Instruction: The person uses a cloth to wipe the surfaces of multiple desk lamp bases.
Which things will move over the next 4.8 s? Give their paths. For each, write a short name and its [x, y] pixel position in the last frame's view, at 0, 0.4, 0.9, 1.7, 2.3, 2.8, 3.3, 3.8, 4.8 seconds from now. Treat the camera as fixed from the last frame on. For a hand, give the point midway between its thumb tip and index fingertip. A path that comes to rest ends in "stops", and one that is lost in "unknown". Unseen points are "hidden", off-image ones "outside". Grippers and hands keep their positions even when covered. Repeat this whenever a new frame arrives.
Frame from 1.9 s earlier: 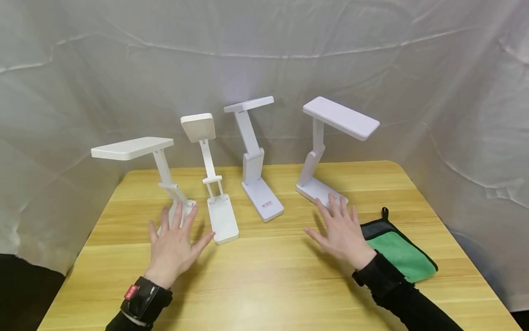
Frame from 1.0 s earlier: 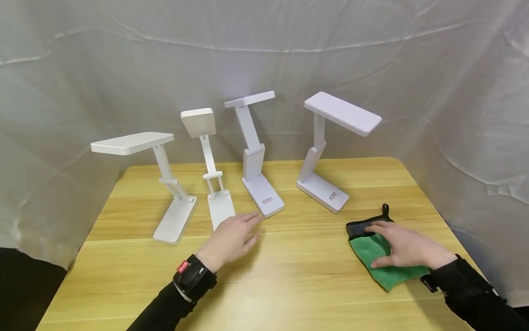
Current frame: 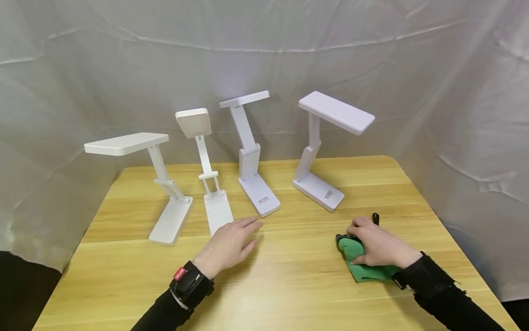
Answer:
green and black cloth: [364, 257] [334, 253] [292, 231] [282, 227] [282, 231] [284, 233] [289, 234] [297, 222] [362, 208]
left hand: [262, 232] [266, 229] [291, 222] [270, 205] [264, 211] [262, 216] [262, 217] [247, 213] [329, 198]
right hand: [350, 252] [318, 234] [292, 209] unknown

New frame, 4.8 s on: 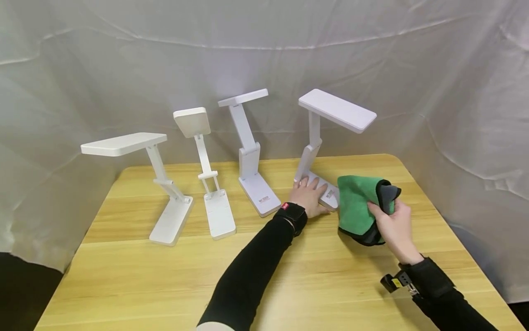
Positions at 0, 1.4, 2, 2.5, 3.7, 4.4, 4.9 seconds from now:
green and black cloth: [364, 208] [350, 217] [333, 222] [294, 239] [308, 239] [293, 236] [304, 234]
lavender folding desk lamp: [315, 143] [279, 194] [265, 200] stops
left hand: [330, 198] [309, 255] [261, 236] [265, 237] [269, 240] stops
right hand: [370, 199] [355, 206] [337, 214] [298, 248] [306, 250] [290, 248] [298, 246]

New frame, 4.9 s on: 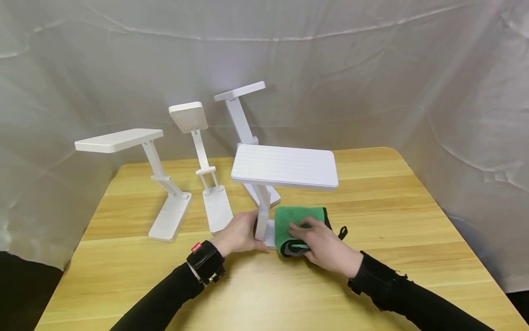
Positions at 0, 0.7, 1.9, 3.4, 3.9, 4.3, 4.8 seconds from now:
green and black cloth: [303, 229] [307, 233] [290, 226] [308, 228] [290, 228] [307, 232] [289, 227]
right hand: [297, 240] [303, 245] [286, 240] [305, 238] [286, 243] [303, 243] [282, 241]

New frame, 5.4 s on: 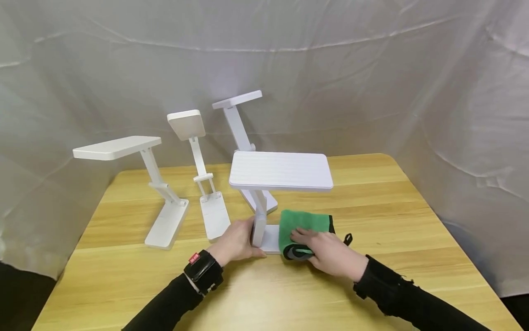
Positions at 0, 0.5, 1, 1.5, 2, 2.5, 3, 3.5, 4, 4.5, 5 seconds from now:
green and black cloth: [306, 233] [287, 235] [311, 237] [308, 227] [317, 240] [317, 236] [314, 235] [288, 227] [298, 222] [293, 238] [300, 226]
left hand: [266, 240] [267, 239] [266, 241] [265, 240] [265, 240] [265, 242] [268, 240] [268, 238] [267, 230] stops
right hand: [301, 244] [281, 249] [307, 251] [303, 239] [311, 251] [312, 249] [308, 249] [275, 236] [290, 232] [290, 251] [293, 239]

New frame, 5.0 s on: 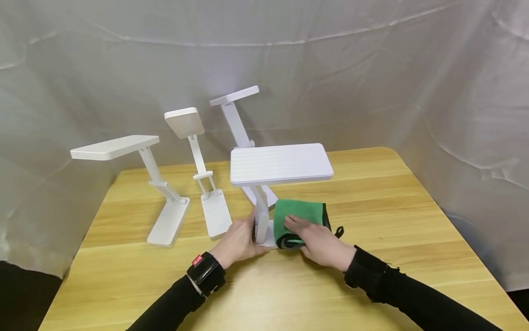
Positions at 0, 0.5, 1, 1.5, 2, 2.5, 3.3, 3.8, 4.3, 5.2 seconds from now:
green and black cloth: [301, 222] [302, 235] [299, 235] [291, 236] [305, 234] [298, 236] [290, 236] [312, 235] [296, 232] [308, 233]
right hand: [294, 236] [288, 251] [284, 240] [276, 241] [289, 240] [285, 242] [277, 243] [303, 238] [284, 237] [304, 233]

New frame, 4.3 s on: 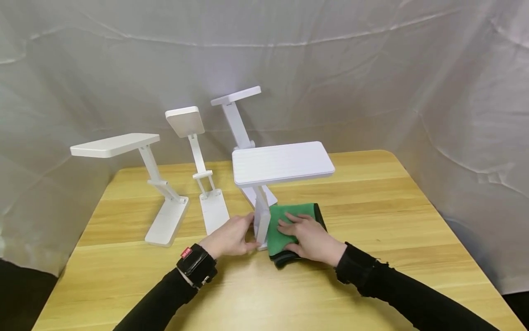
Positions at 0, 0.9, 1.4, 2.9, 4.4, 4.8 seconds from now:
green and black cloth: [295, 233] [307, 235] [306, 235] [311, 244] [311, 240] [315, 257]
right hand: [283, 238] [303, 235] [302, 240] [312, 227] [314, 225] [316, 237]

